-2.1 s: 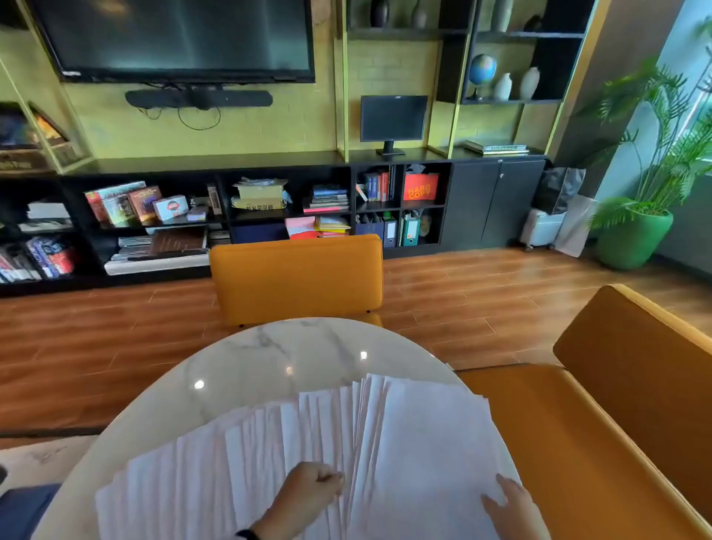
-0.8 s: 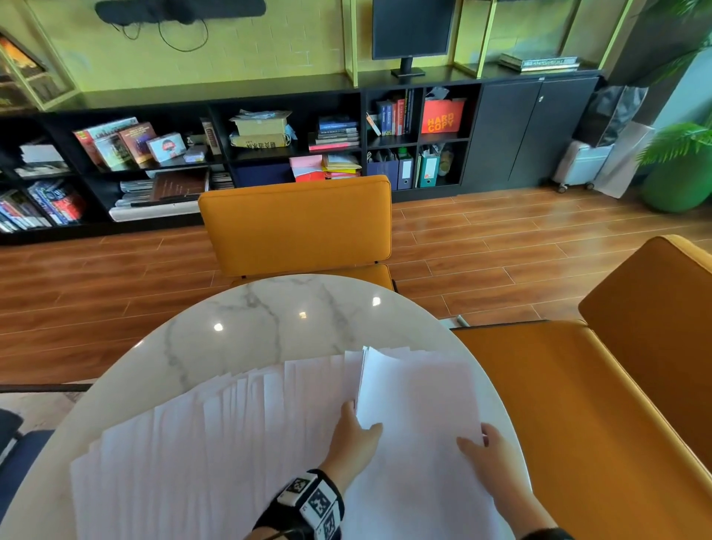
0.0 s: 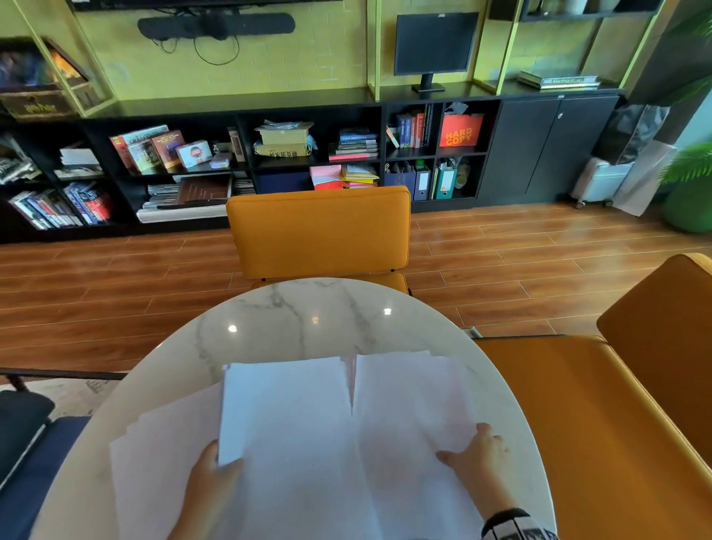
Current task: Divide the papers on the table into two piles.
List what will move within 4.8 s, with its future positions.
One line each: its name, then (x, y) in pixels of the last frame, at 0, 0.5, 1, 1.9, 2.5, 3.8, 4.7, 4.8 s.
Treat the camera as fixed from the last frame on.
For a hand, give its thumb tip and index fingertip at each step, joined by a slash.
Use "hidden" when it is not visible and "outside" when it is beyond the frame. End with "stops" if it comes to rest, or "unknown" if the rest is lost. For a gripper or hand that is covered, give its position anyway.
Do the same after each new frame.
stack of white paper sheets: (291, 451) (258, 477) (262, 494) (264, 491) (209, 495) (200, 503) (217, 504) (212, 493)
left hand: (255, 459)/(245, 438) (203, 502)/(194, 478) (209, 513)/(206, 495) (209, 485)/(209, 490) (142, 508)/(140, 486) (127, 536)/(126, 513) (142, 521)/(139, 496) (135, 505)/(132, 481)
right hand: (438, 454)/(479, 431) (449, 454)/(463, 442) (462, 438)/(469, 430) (314, 481)/(310, 459) (403, 447)/(454, 427) (406, 432)/(416, 421) (262, 517)/(288, 460) (262, 501)/(302, 445)

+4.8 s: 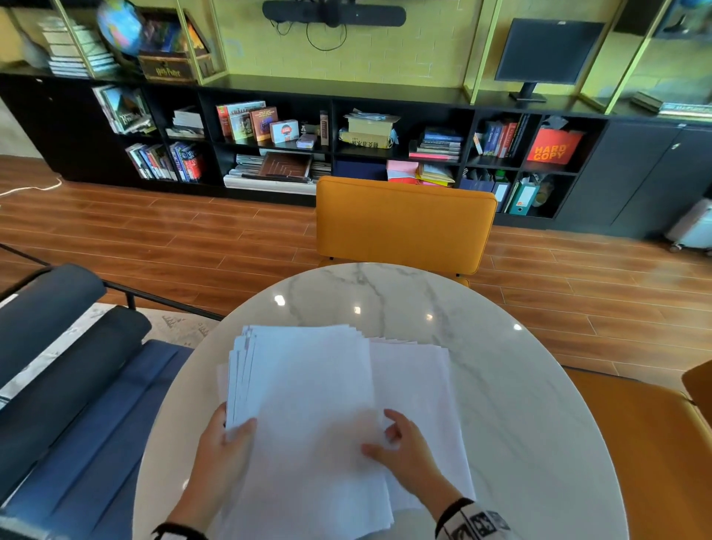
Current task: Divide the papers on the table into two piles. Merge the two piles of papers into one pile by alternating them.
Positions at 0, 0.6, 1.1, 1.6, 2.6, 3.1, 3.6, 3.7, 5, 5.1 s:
stack of white paper sheets: (306, 429) (438, 445) (490, 477) (455, 464) (435, 460) (428, 459) stops
stack of white paper sheets: (286, 394) (286, 394) (326, 419) (316, 386) (297, 419) (301, 411) (328, 394) (321, 382) (296, 414) (294, 409)
left hand: (254, 418)/(251, 399) (375, 406)/(373, 403) (375, 425)/(339, 418) (293, 396)/(285, 383) (388, 451)/(386, 438) (325, 425)/(294, 419) (305, 407)/(305, 395) (286, 390)/(286, 378) (371, 419)/(363, 443) (330, 413)/(322, 416)
right hand: (355, 446)/(381, 411) (469, 457)/(469, 438) (523, 487)/(528, 472) (490, 478)/(499, 461) (466, 445)/(473, 444) (462, 458)/(473, 449) (462, 460)/(472, 448) (461, 460)/(470, 449) (458, 466)/(467, 452) (458, 465)/(467, 451)

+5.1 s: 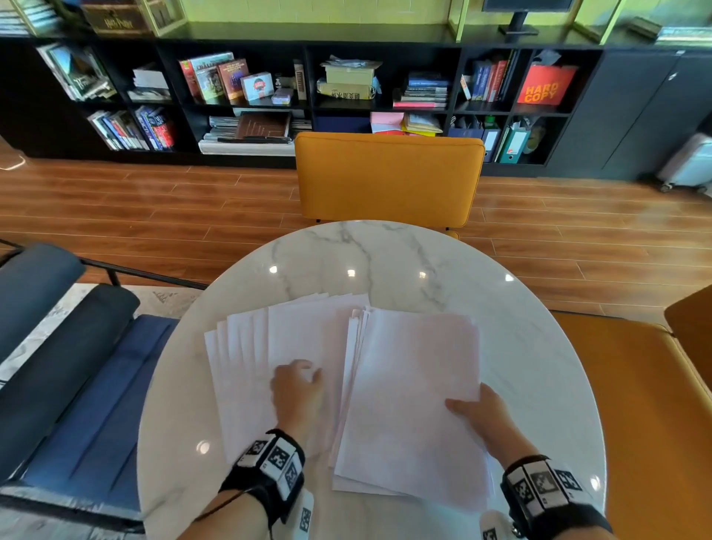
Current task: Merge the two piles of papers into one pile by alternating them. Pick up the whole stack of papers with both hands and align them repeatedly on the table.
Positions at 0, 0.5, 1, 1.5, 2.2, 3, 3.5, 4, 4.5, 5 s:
stack of white paper sheets: (414, 403) (406, 401) (403, 399) (407, 413) (399, 398) (399, 398) (400, 408) (406, 406) (394, 342) (401, 333)
stack of white paper sheets: (284, 367) (292, 370) (272, 325) (353, 356) (281, 378) (254, 309) (367, 360) hidden hidden hidden
left hand: (320, 369)/(313, 372) (303, 380)/(280, 383) (241, 347)/(234, 335) (317, 370)/(309, 354) (268, 394)/(215, 404) (226, 335)/(218, 322) (326, 376)/(319, 359) (387, 393)/(371, 396) (335, 324)/(322, 306) (347, 319)/(342, 301)
right hand: (447, 407)/(455, 394) (439, 403)/(447, 389) (436, 403)/(445, 390) (456, 366)/(445, 382) (432, 403)/(445, 391) (435, 404)/(446, 393) (465, 368)/(451, 385) (442, 402)/(446, 385) (436, 357)/(442, 340) (433, 333)/(441, 323)

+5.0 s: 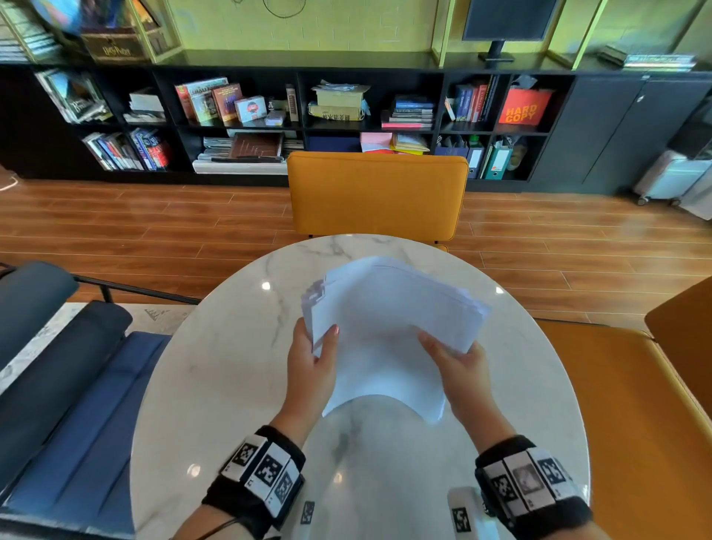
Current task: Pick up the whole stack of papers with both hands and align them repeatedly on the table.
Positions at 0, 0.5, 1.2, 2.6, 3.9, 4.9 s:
stack of white paper sheets: (387, 336) (379, 337) (377, 341) (373, 346) (384, 344) (392, 355)
left hand: (336, 324)/(331, 306) (320, 312)/(308, 299) (320, 318)/(307, 299) (385, 311)/(377, 256) (314, 327)/(301, 314) (325, 340)/(313, 323)
right hand: (418, 335)/(425, 327) (433, 320)/(431, 310) (426, 321)/(425, 312) (410, 329)/(414, 320) (445, 348)/(446, 340) (442, 368)/(446, 364)

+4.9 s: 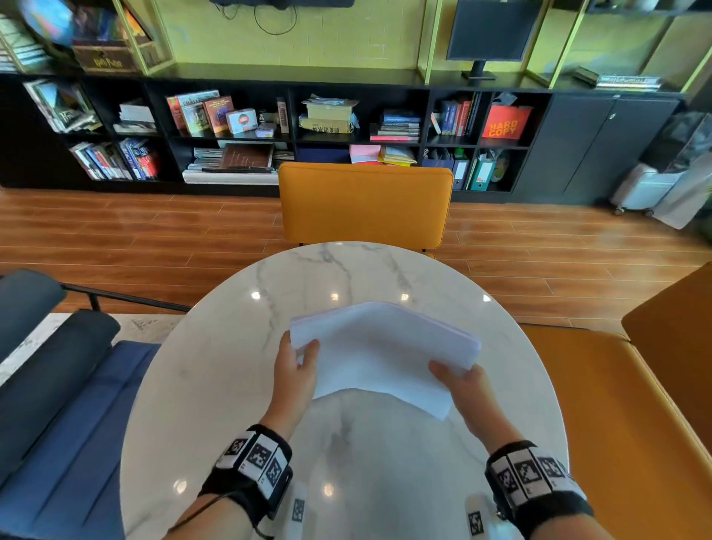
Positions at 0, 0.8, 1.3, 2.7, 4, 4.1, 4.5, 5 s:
stack of white paper sheets: (380, 354) (368, 359) (380, 326) (379, 336) (365, 296) (368, 314) (371, 347) (367, 346)
left hand: (316, 340)/(304, 325) (373, 325)/(371, 286) (331, 299)/(329, 284) (322, 328)/(308, 320) (307, 320)/(298, 316) (287, 314)/(250, 307) (305, 309)/(297, 292) (302, 349)/(289, 338)
right hand: (428, 366)/(432, 362) (421, 353)/(429, 360) (442, 318)/(442, 294) (418, 341)/(423, 327) (434, 326)/(431, 314) (443, 326)/(440, 317) (435, 329)/(440, 333) (417, 353)/(421, 349)

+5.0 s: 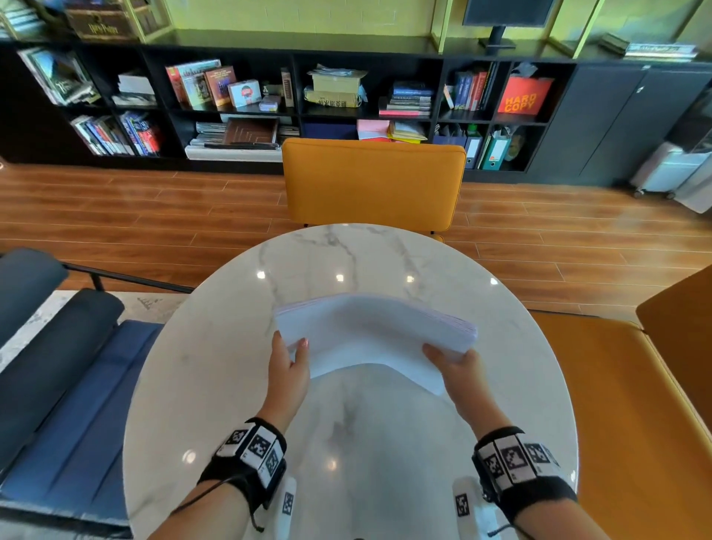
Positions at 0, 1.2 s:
stack of white paper sheets: (373, 336) (381, 360)
left hand: (305, 339)/(292, 326) (327, 320)/(299, 260)

